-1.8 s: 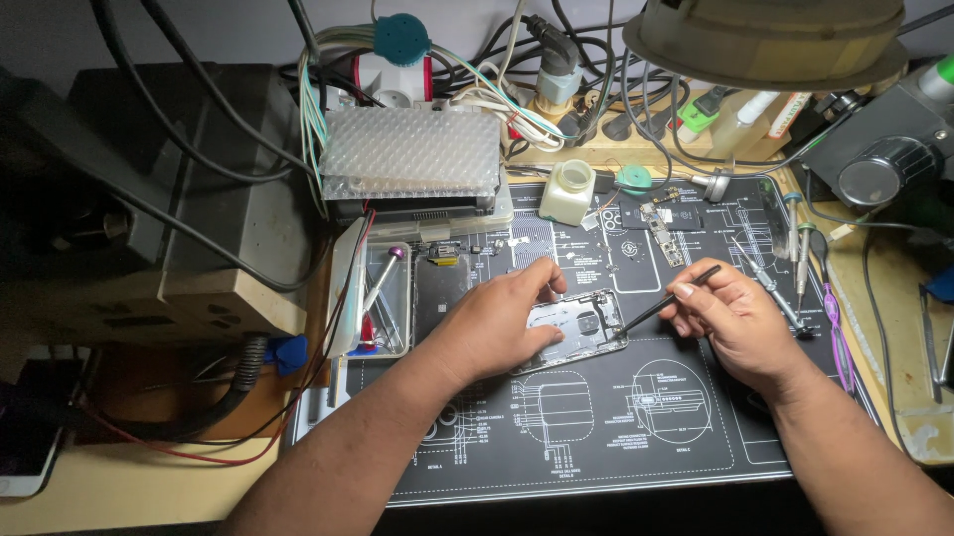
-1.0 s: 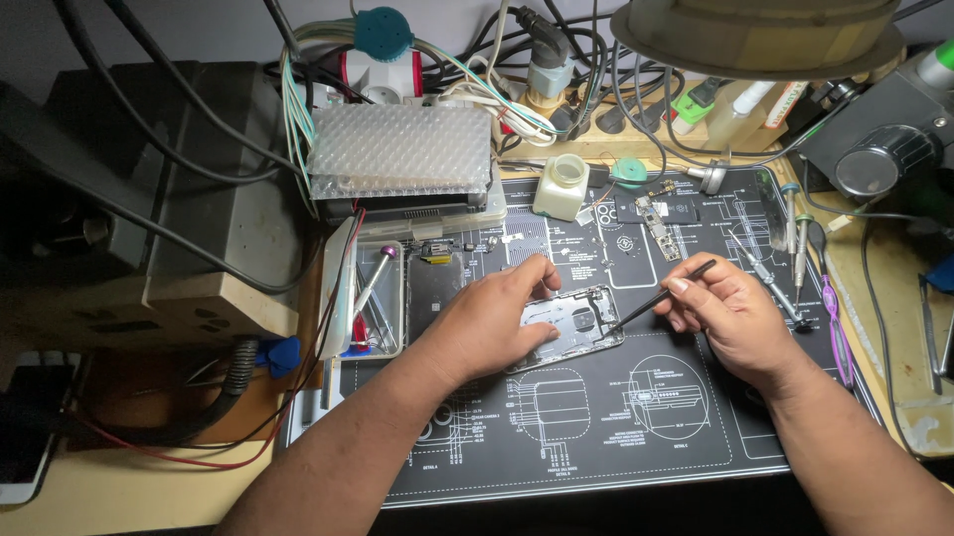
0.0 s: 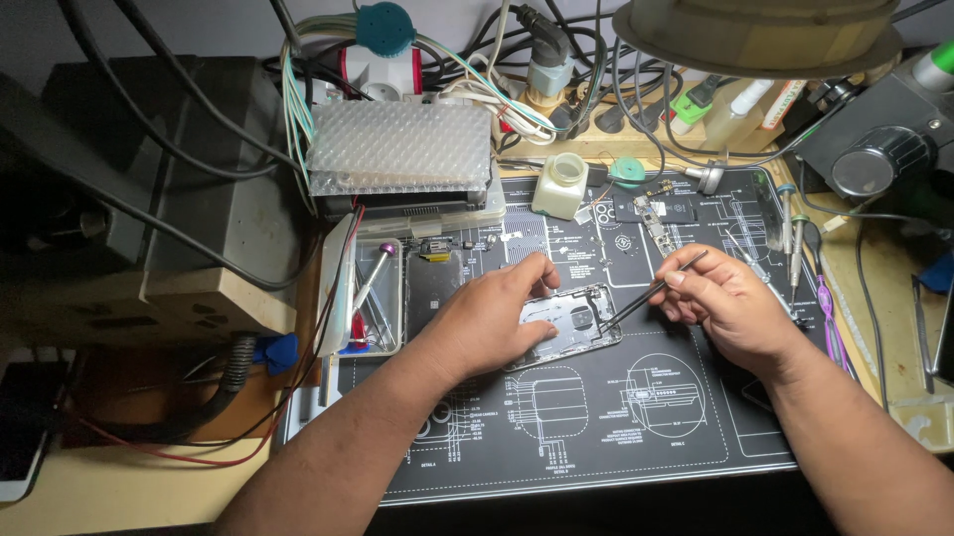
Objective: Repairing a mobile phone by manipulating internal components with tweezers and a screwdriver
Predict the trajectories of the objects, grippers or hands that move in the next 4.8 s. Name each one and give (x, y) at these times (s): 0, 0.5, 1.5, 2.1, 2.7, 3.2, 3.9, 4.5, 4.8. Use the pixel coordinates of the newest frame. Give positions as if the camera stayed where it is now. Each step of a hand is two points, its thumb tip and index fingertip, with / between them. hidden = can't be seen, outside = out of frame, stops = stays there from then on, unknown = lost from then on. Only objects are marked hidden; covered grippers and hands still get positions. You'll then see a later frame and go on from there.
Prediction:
right hand: (671, 275)/(665, 276) (653, 269)/(650, 272) (649, 271)/(649, 273) (648, 272)/(647, 274) (644, 277)/(642, 280) (645, 275)/(644, 278) (653, 274)/(652, 276) stops

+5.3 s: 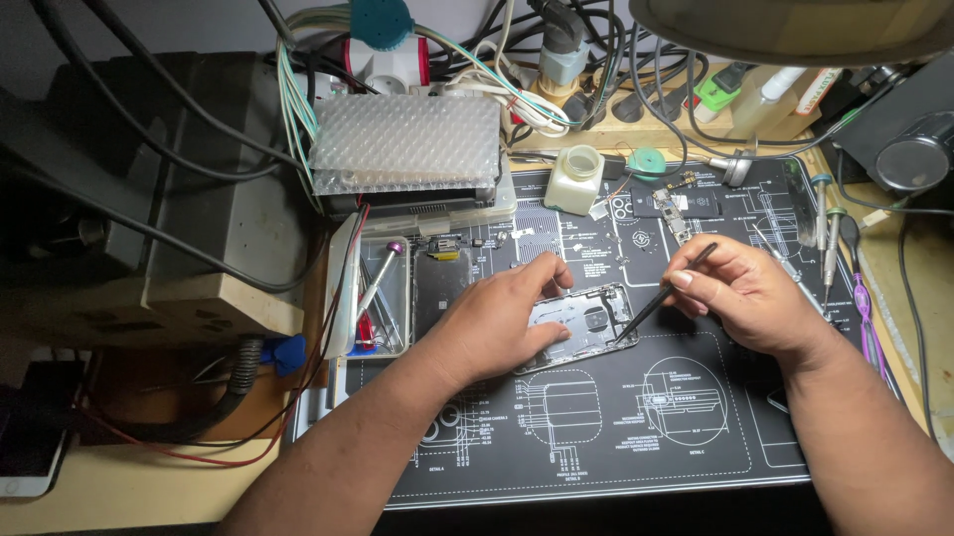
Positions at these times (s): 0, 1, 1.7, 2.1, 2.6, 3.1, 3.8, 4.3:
black metal tweezers: (666, 292) (706, 340) (692, 346) (688, 347) (672, 356) (685, 349) (693, 343) (694, 333)
left hand: (563, 336)/(560, 291) (563, 343)/(578, 307) stops
right hand: (675, 277)/(673, 282) (727, 357)/(728, 346) (713, 360)/(715, 349) (705, 362)/(706, 351) (691, 375)/(699, 368) (701, 369)/(699, 358) (708, 366)/(713, 357) (710, 354)/(714, 345)

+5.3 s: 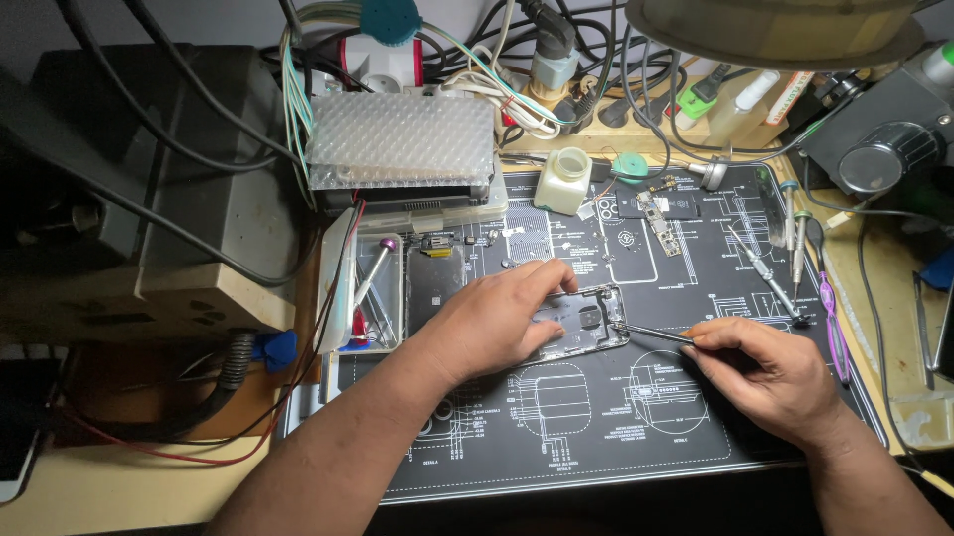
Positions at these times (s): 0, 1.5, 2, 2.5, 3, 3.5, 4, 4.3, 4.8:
black metal tweezers: (680, 338) (646, 369) stops
left hand: (556, 332)/(567, 295) (561, 337)/(560, 297) (561, 345)/(552, 296) stops
right hand: (691, 359)/(694, 346) (659, 385)/(671, 411) (657, 380)/(667, 401) (652, 379)/(658, 395) (649, 382)/(658, 401) (650, 384)/(652, 394) (651, 379)/(656, 401) stops

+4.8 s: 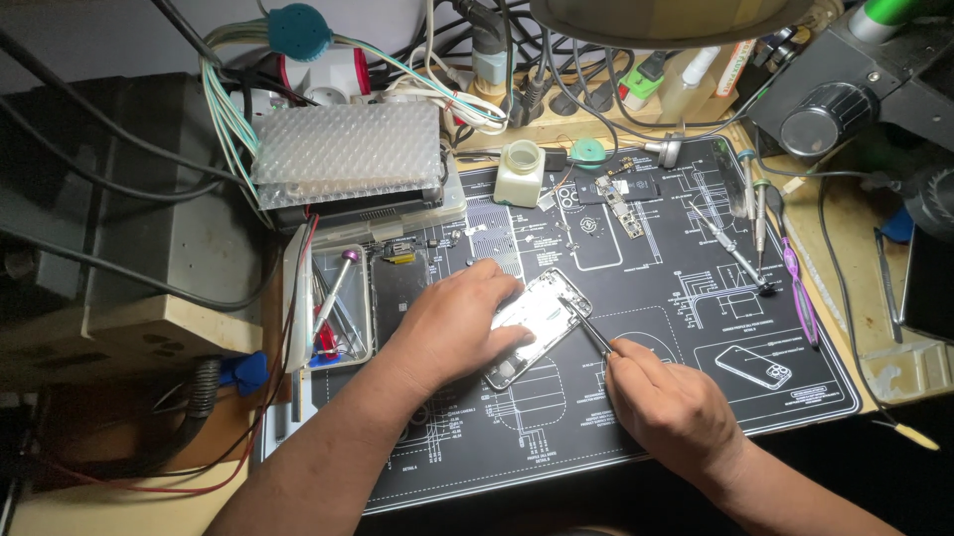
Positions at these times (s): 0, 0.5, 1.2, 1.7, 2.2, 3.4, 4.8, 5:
open silver phone housing: (534, 329) (536, 329) (545, 354) (557, 361) stops
black metal tweezers: (607, 348) (607, 346) (644, 354) (625, 341) (625, 350) (630, 380) (652, 373) (660, 365)
left hand: (529, 338)/(517, 295) (531, 339)/(513, 304) (540, 317)/(525, 299) (547, 332)/(545, 293) (546, 342)/(546, 318) (549, 343)/(549, 340) (541, 354)/(568, 327) (544, 356)/(578, 320)
right hand: (613, 360)/(626, 384) (618, 361)/(630, 386) (651, 370)/(654, 367) (641, 359)/(649, 365) (640, 362)/(645, 369) (631, 394)/(635, 392) (654, 383)/(662, 393) (666, 375)/(673, 384)

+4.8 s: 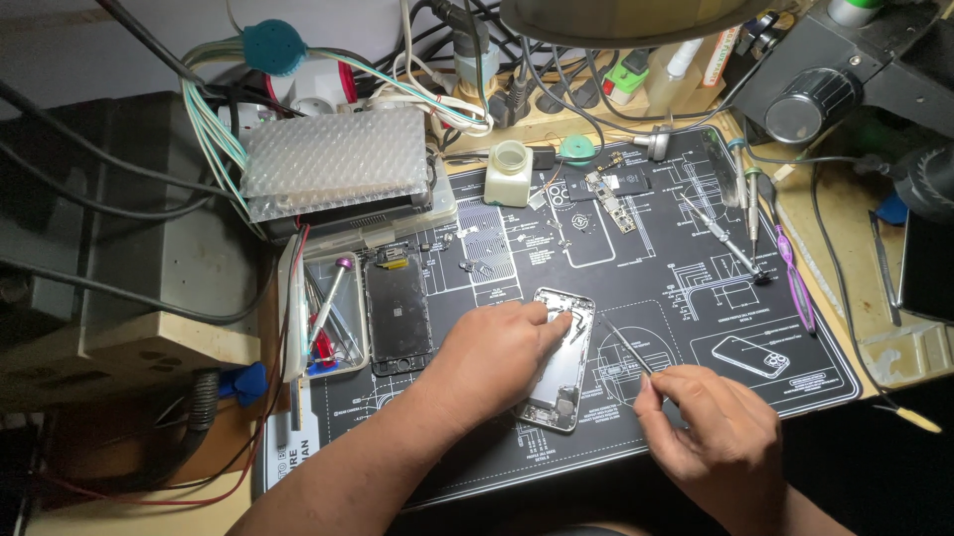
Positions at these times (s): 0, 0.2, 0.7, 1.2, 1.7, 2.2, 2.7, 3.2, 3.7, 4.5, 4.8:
black metal tweezers: (644, 368) (653, 359) (635, 355) (613, 344) (613, 344) (605, 355) stops
right hand: (646, 378)/(655, 387) (659, 368)/(666, 377) (638, 365)/(643, 368) (622, 357)/(628, 363) (624, 357)/(628, 373) (618, 374)/(619, 383) (617, 378)/(622, 400) (622, 384)/(609, 388) (597, 379)/(600, 379) (612, 381)/(606, 375) (609, 390)/(602, 366)

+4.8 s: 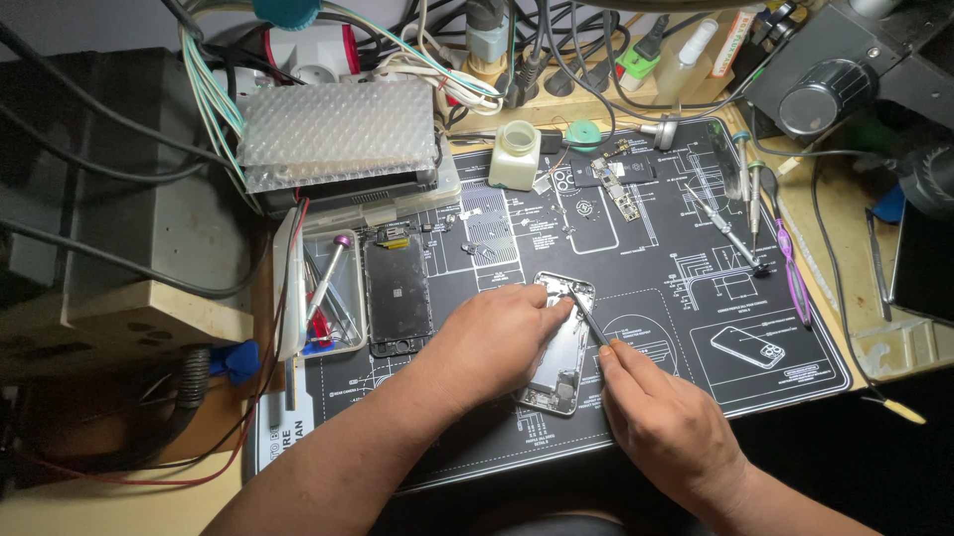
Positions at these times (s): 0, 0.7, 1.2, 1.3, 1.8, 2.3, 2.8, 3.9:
black metal tweezers: (602, 341) (613, 332) (611, 338) (611, 338) (617, 336) (616, 335) stops
right hand: (611, 376)/(605, 352) (631, 369)/(619, 341) (627, 374)/(620, 350) (628, 370)/(619, 348) (635, 367)/(625, 347) (635, 367)/(627, 349) (635, 356)/(627, 339) (634, 351)/(628, 337)

